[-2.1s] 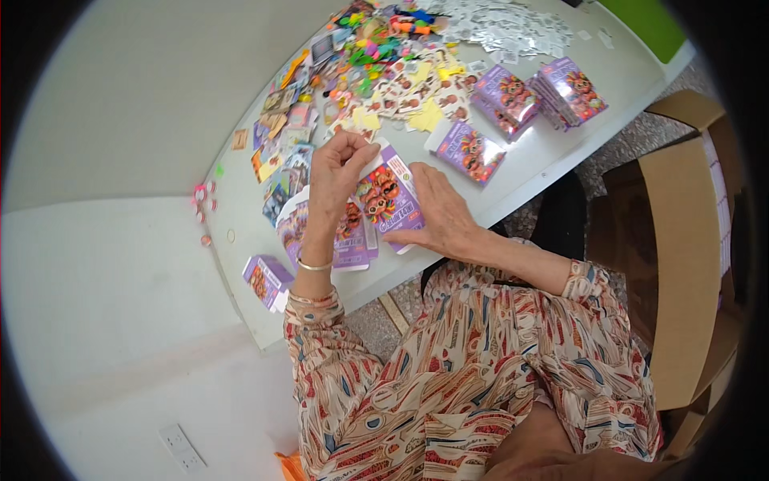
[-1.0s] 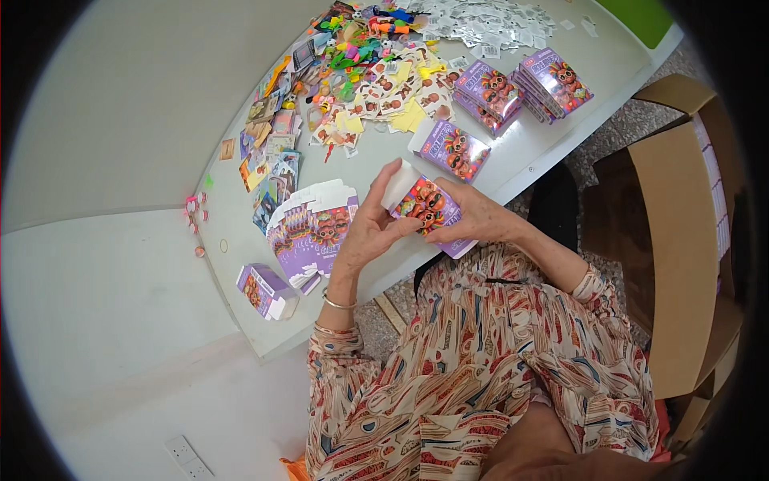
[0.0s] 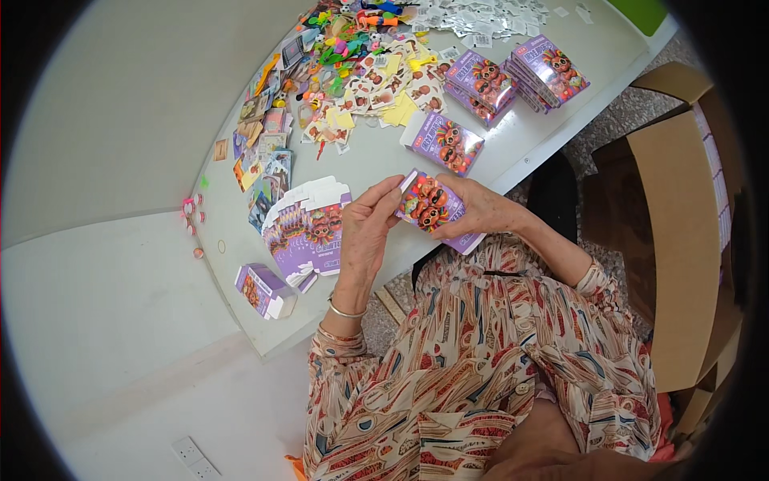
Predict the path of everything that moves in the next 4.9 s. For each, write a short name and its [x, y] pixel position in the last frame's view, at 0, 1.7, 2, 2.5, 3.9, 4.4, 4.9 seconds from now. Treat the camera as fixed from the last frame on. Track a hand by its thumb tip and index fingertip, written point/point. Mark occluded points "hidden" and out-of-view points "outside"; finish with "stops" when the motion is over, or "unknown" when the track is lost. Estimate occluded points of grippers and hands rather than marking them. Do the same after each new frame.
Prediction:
purple cartoon-printed box: [437, 209] [482, 119] [503, 126] [514, 140] [440, 181] [403, 216] [405, 185]
strip of small white packets: hidden hidden hidden [424, 24] [371, 170] [369, 176] hidden
left hand: [395, 192]/[401, 178] [419, 67]/[423, 58] [435, 24]/[429, 24] [427, 25]/[415, 26] [340, 174]/[343, 169] [357, 177]/[361, 175] [346, 189]/[344, 177]
right hand: [435, 237]/[430, 199] [476, 155]/[513, 98] [491, 160]/[524, 110] [503, 172]/[534, 128] [449, 215]/[457, 150] [432, 244]/[385, 182] [416, 212]/[410, 152]

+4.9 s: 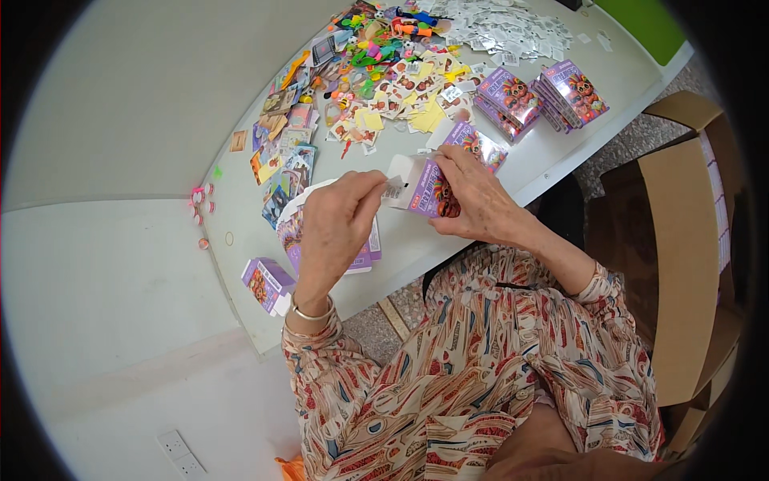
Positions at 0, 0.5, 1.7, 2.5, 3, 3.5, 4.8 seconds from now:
purple cartoon-printed box: [433, 190] [432, 192] [436, 202] [507, 166] [542, 170] [519, 167] hidden
purple cartoon-printed box: [476, 147] [476, 147] [476, 147] [476, 147] [477, 154] [444, 158] [475, 149]
strip of small white packets: hidden hidden [388, 174] [419, 169] hidden hidden [407, 173]
left hand: [378, 188]/[376, 176] [383, 187]/[380, 173] [372, 155]/[376, 144] [422, 149]/[424, 145] [453, 159]/[449, 154] [409, 164]/[408, 162] [362, 84]/[354, 84]
right hand: [439, 219]/[439, 159] [436, 217]/[441, 156] [446, 225]/[432, 158] [508, 191]/[497, 138] [549, 201]/[561, 146] [452, 210]/[474, 136] [470, 185]/[499, 122]

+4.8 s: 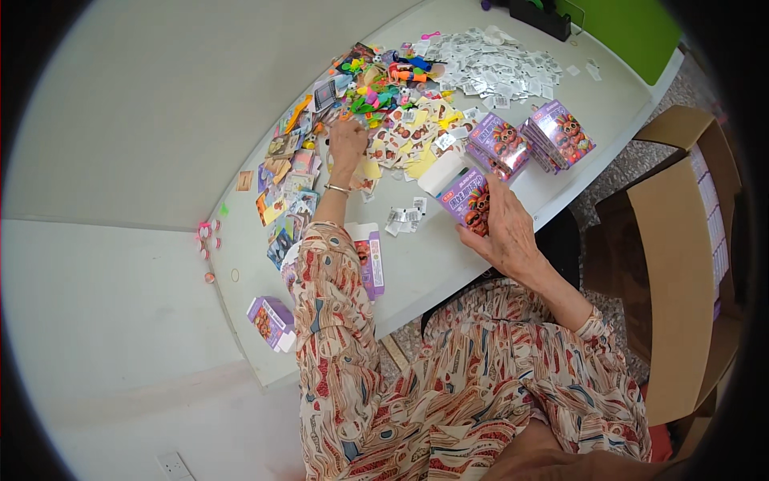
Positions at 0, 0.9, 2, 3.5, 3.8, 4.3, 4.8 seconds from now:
purple cartoon-printed box: [466, 200] [456, 208] [457, 207] [447, 180] [450, 180] [455, 183] [454, 187]
pale patterned sticker card: hidden hidden [384, 183] [344, 200] stops
light blue cord bracelet: hidden hidden hidden [377, 137] [400, 137] [410, 158] [424, 161]
left hand: [364, 128]/[356, 128] [328, 150]/[321, 149] [336, 189]/[333, 186] [354, 113]/[358, 107] [370, 113]/[375, 108] [396, 131]/[399, 127] [423, 145]/[426, 140]
right hand: [464, 230]/[490, 170] [461, 234]/[482, 178] [459, 231]/[474, 176] [449, 212]/[463, 157] [447, 213]/[462, 159] [443, 216]/[463, 158] [446, 222]/[462, 159]

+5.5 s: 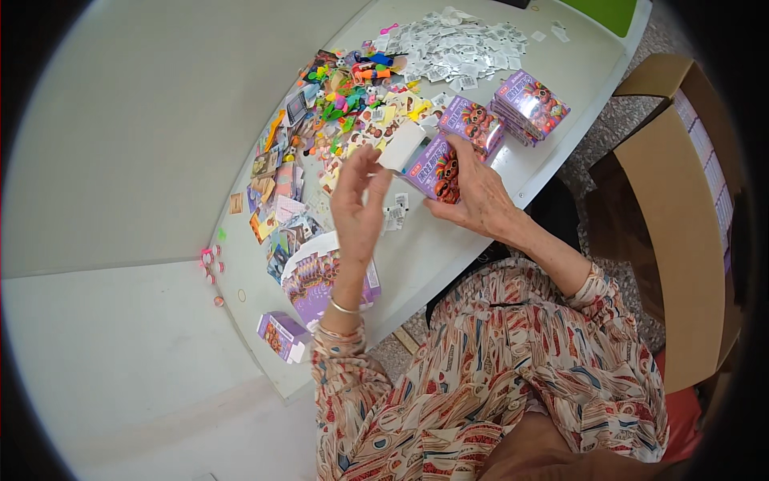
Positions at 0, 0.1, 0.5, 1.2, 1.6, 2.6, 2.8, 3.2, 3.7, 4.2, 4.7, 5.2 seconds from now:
purple cartoon-printed box: hidden hidden hidden hidden hidden hidden hidden hidden [473, 197] [466, 199] [474, 205] [493, 230]
purple cartoon-printed box: [434, 170] [436, 169] [439, 182] [450, 198] [454, 202] [461, 212] [462, 212] [465, 199] [447, 106] [455, 109] stops
left hand: [390, 173]/[378, 148] [405, 183]/[381, 152] [428, 195]/[405, 164] [425, 193]/[422, 174] [434, 194]/[433, 175] [444, 212]/[446, 192] [448, 214]/[449, 191] [449, 213]/[447, 196] [472, 218]/[439, 178] [474, 235]/[447, 189] [430, 231]/[416, 205] [439, 257]/[432, 230]
right hand: [431, 205]/[446, 137] [431, 205]/[452, 131] [441, 215]/[451, 139] [459, 224]/[456, 156] [460, 226]/[458, 163] [461, 236]/[458, 169] [461, 234]/[455, 173] [461, 219]/[468, 165] [446, 125]/[447, 71] [470, 224]/[484, 156] [477, 231]/[484, 170] [488, 256]/[480, 191]

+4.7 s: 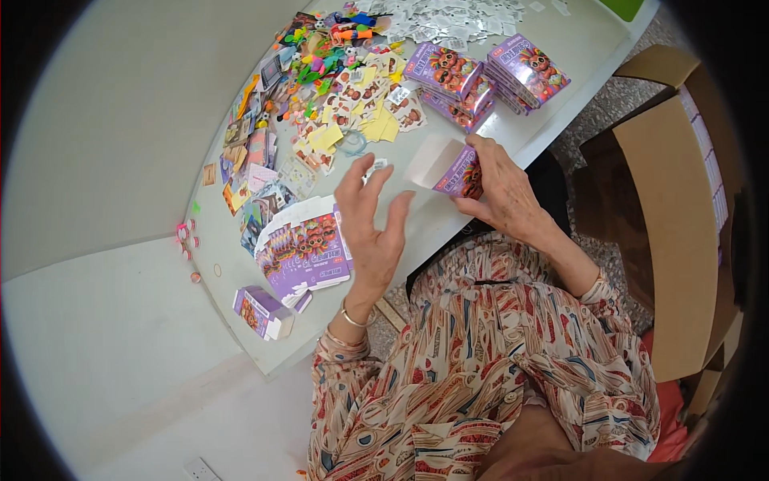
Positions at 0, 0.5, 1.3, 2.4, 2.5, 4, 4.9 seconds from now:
purple cartoon-printed box: [459, 173] [478, 201] [419, 184] [480, 192] [483, 195] [467, 201] [476, 208]
small white packet: hidden hidden hidden [404, 207] [406, 208] hidden [386, 192]
left hand: [410, 200]/[394, 171] [419, 229]/[411, 200] [379, 178]/[424, 166] [391, 203]/[392, 191] [389, 206]/[389, 194] [442, 205]/[447, 189] [374, 194]/[374, 177]
right hand: [461, 201]/[471, 137] [473, 229]/[467, 158] [467, 181]/[419, 163] [492, 218]/[482, 157] [491, 219]/[484, 159] [462, 233]/[471, 171] [463, 243]/[481, 172]

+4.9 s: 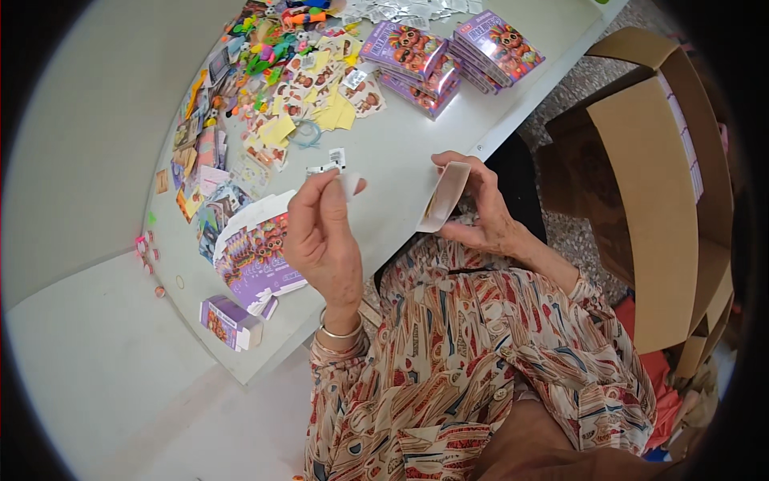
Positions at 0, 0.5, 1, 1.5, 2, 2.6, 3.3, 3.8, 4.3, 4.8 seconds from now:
purple cartoon-printed box: [447, 196] [453, 207] [440, 184] [414, 167] [420, 163] [421, 162] [422, 162] [410, 156] stops
pale patterned sticker card: [252, 176] [252, 176] [252, 176] [252, 176] [252, 176] [252, 176] [250, 173] [352, 146] [385, 146] [394, 141]
left hand: [336, 189]/[335, 171] [328, 205]/[325, 185] [316, 154]/[305, 142] [384, 117]/[362, 97] [291, 138]/[273, 126] [314, 142]/[291, 124] [262, 177]/[241, 162] [312, 155]/[305, 146] [360, 173]/[362, 158] [380, 172]/[385, 154]
right hand: [434, 233]/[451, 158] [439, 227]/[458, 168] [427, 218]/[442, 147] [410, 199]/[428, 134] [412, 195]/[433, 130] [413, 194]/[431, 134] [413, 194]/[434, 130] [405, 182]/[422, 125] [405, 191]/[423, 134] [401, 191]/[417, 131]

